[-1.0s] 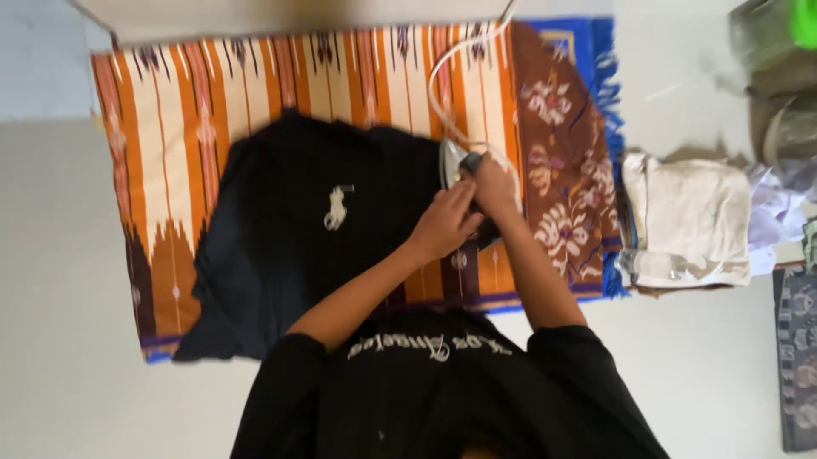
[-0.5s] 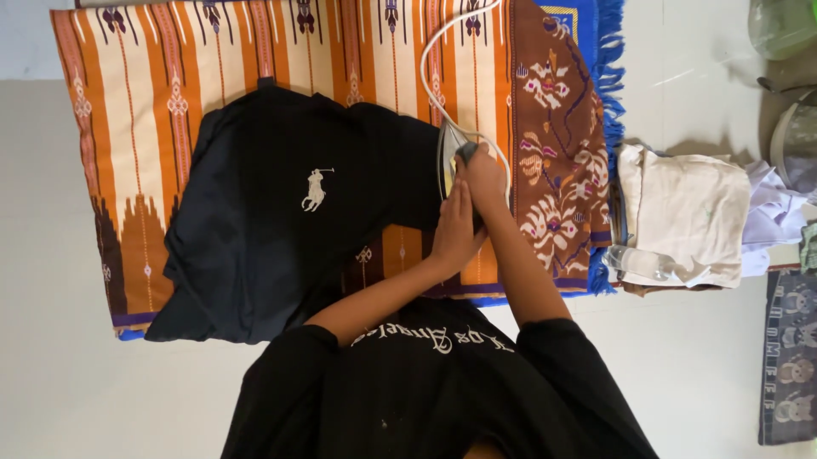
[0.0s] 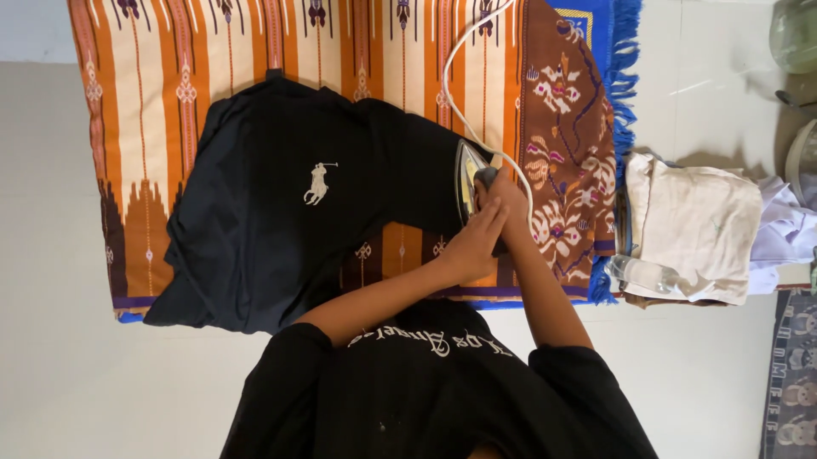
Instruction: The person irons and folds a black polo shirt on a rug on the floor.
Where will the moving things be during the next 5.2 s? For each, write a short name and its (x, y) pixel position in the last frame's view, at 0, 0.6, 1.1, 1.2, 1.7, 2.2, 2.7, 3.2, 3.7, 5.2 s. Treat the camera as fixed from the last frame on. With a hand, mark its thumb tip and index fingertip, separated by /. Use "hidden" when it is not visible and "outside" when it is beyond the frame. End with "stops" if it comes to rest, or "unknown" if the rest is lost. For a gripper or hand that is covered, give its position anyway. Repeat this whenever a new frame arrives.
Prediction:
corded clothes iron: (477, 194) (478, 185) (445, 173) (441, 167) (418, 177) (423, 177) (421, 150) (410, 183) (471, 181) (612, 144)
left hand: (494, 255)/(504, 204) (478, 220)/(500, 179) (443, 215)/(468, 171) (442, 204)/(465, 163) (420, 221)/(440, 183) (387, 147)/(390, 121) (385, 156)/(384, 119) (380, 148)/(380, 117) (379, 142)/(381, 110) (397, 144)/(395, 117)
right hand: (476, 181)/(500, 176) (473, 164)/(501, 147) (444, 156)/(469, 151) (443, 151)/(467, 145) (425, 164)/(448, 162) (429, 165)/(454, 161) (426, 134)/(451, 119) (414, 172)/(437, 168) (470, 163)/(496, 154) (597, 158)/(614, 162)

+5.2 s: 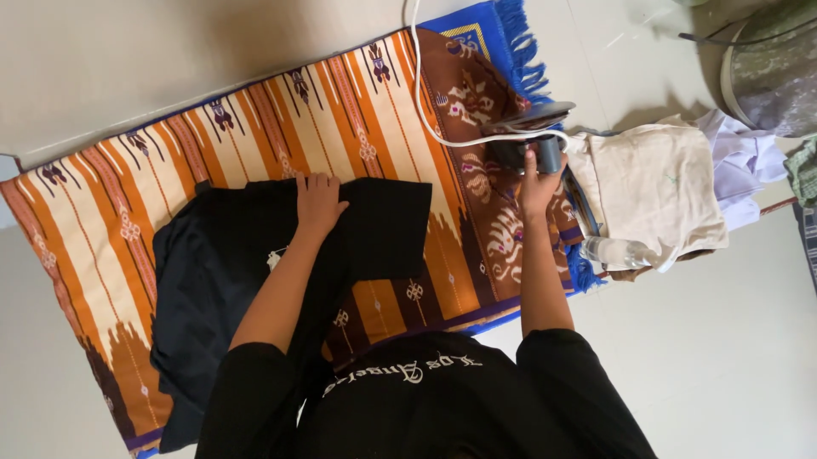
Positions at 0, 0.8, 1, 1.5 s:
corded clothes iron: (530, 140) (489, 156) stops
black polo shirt: (253, 283) (266, 308) (262, 316) (273, 262)
left hand: (343, 205)/(333, 182) (312, 246)/(308, 227) (292, 233)/(281, 228) (267, 133)/(306, 162)
right hand: (531, 152)/(549, 149) (386, 216)/(387, 206) (375, 189)/(376, 176) (336, 240)/(350, 223)

